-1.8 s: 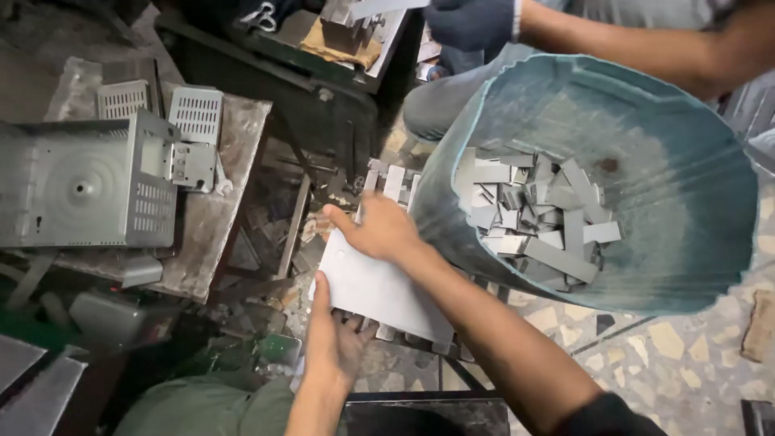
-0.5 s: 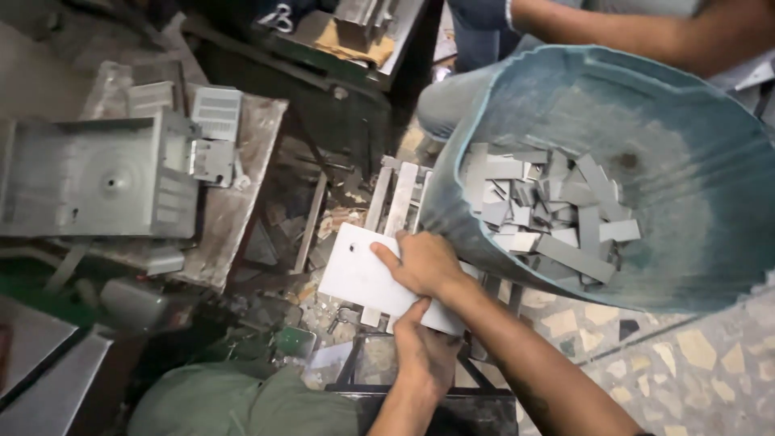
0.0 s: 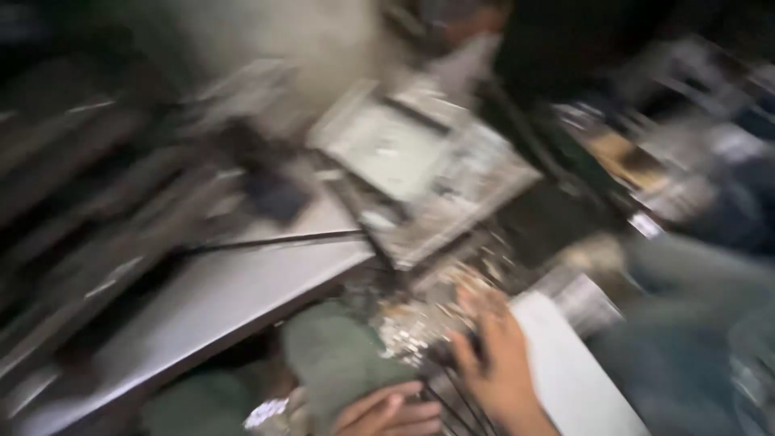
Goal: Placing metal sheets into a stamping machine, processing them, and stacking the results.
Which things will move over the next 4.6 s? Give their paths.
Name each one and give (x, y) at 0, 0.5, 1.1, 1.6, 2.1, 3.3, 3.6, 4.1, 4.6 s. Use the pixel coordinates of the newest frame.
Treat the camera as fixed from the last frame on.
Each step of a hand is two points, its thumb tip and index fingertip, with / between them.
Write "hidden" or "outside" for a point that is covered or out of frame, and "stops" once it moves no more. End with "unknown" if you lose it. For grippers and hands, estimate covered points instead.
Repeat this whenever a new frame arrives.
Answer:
left hand: (387, 403)/(415, 390) outside outside outside outside outside outside outside outside

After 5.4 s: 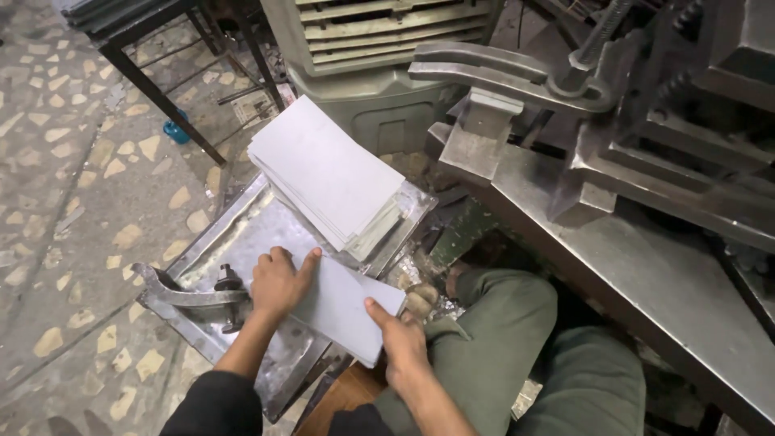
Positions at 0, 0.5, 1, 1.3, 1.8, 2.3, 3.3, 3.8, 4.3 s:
bundle of blank metal sheets: (339, 303) (378, 344) (352, 161) (344, 166) (314, 114) hidden hidden hidden hidden
rectangular metal sheet: hidden hidden hidden hidden (287, 155) (685, 261) outside outside outside
left hand: (315, 247)/(287, 260) (336, 284)/(322, 295) (320, 119)/(294, 106) (315, 131)/(280, 115) (207, 168)/(216, 176) (557, 248)/(559, 248) (513, 239)/(521, 242) (486, 247)/(497, 250) (473, 245)/(481, 248)
right hand: (371, 307)/(394, 317) (419, 348)/(422, 345) (412, 181)/(428, 193) (481, 264)/(469, 260) (504, 303)/(484, 304) (637, 321)/(620, 295) outside/(762, 194) (769, 200)/(740, 204) (770, 200)/(739, 203)

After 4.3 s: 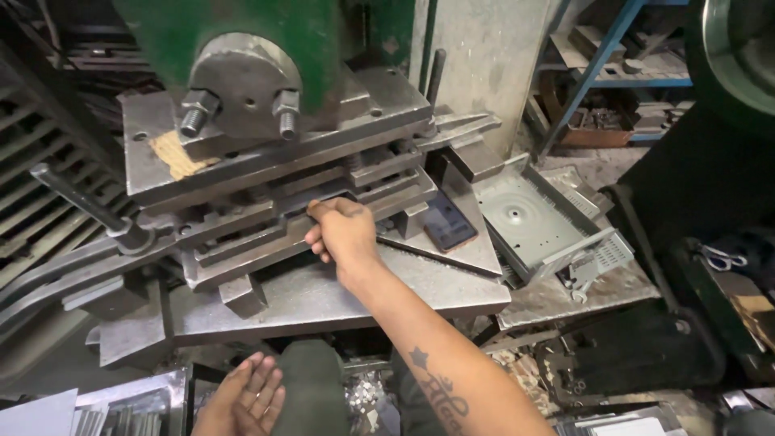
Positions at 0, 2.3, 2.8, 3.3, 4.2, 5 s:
rectangular metal sheet: (317, 197) (334, 306) (334, 306) (334, 306) (334, 306) hidden
rectangular metal sheet: hidden hidden (329, 221) (324, 199) (327, 205) (365, 295)
right hand: (315, 205)/(309, 217) (351, 371)/(339, 385) (332, 242)/(328, 256) (330, 200)/(321, 207) (324, 209)/(317, 212) (369, 334)/(364, 341)

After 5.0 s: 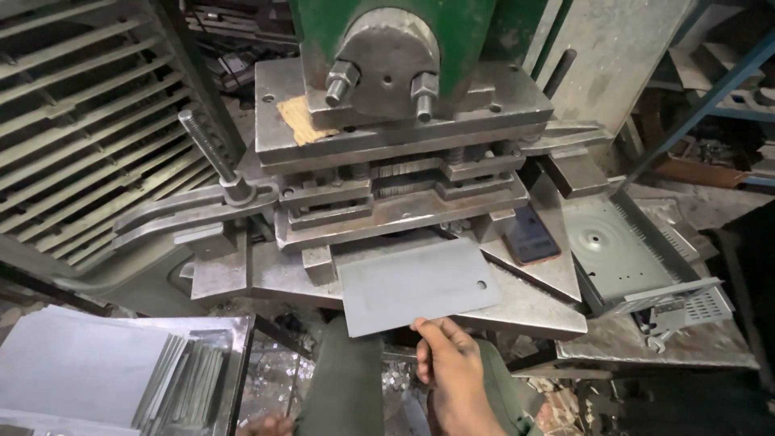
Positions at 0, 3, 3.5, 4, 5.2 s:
rectangular metal sheet: (418, 286) (394, 320) stops
rectangular metal sheet: hidden (46, 372) (56, 362) (240, 279) (385, 201)

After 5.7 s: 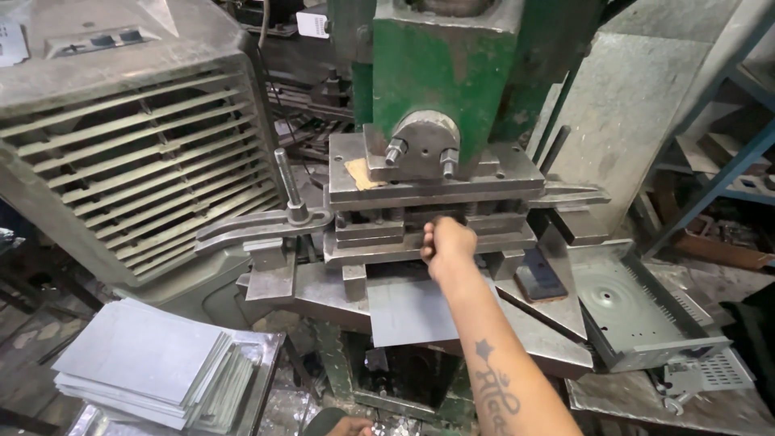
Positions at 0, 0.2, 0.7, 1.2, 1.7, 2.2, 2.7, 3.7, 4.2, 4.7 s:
rectangular metal sheet: (424, 223) (431, 233) (440, 301) (425, 299) stops
rectangular metal sheet: hidden hidden (131, 331) (133, 331) (158, 319) (388, 266) (421, 210) (417, 210) (418, 213) (433, 294)
right hand: (435, 224)/(432, 224) (441, 243)/(437, 246) (449, 323)/(441, 341) (445, 334)/(433, 352) (443, 351)/(430, 369) (406, 319)/(403, 301) (407, 214)/(402, 217) (416, 213)/(417, 213) (421, 215)/(420, 215) (434, 320)/(429, 324)

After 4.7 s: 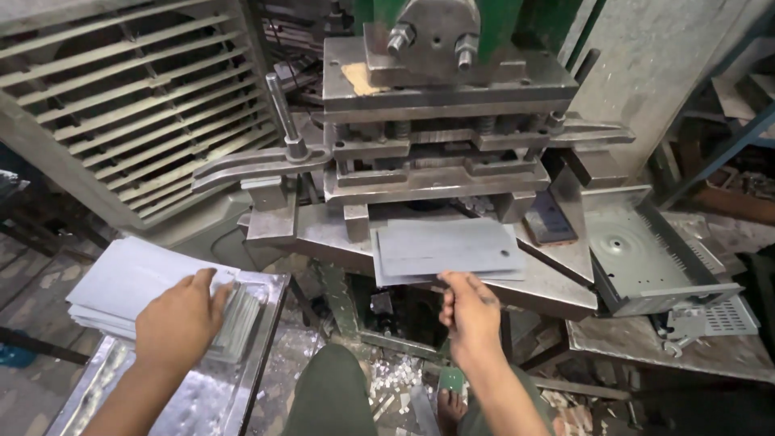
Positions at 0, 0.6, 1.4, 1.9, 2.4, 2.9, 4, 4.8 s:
rectangular metal sheet: (448, 247) (431, 259) (431, 259) (431, 259) (431, 259) (431, 259) hidden hidden
rectangular metal sheet: (145, 282) (155, 302) (428, 185) (431, 178) (436, 177) (442, 182) (430, 261) (430, 261)
rectangular metal sheet: hidden hidden (143, 286) (143, 286) (143, 286) (154, 289) (434, 171) (437, 166)
left hand: (223, 288)/(200, 281) (170, 339)/(162, 307) (354, 192)/(369, 207) (235, 246)/(225, 249) (227, 325)/(200, 288) (210, 345)/(201, 313) (340, 207)/(350, 209) (232, 326)/(189, 288)
right hand: (448, 274)/(443, 277) (440, 364)/(432, 383) (432, 197)/(425, 200) (435, 182)/(435, 180) (447, 173)/(437, 179) (447, 195)/(439, 196) (419, 183)/(417, 183) (436, 175)/(432, 175)

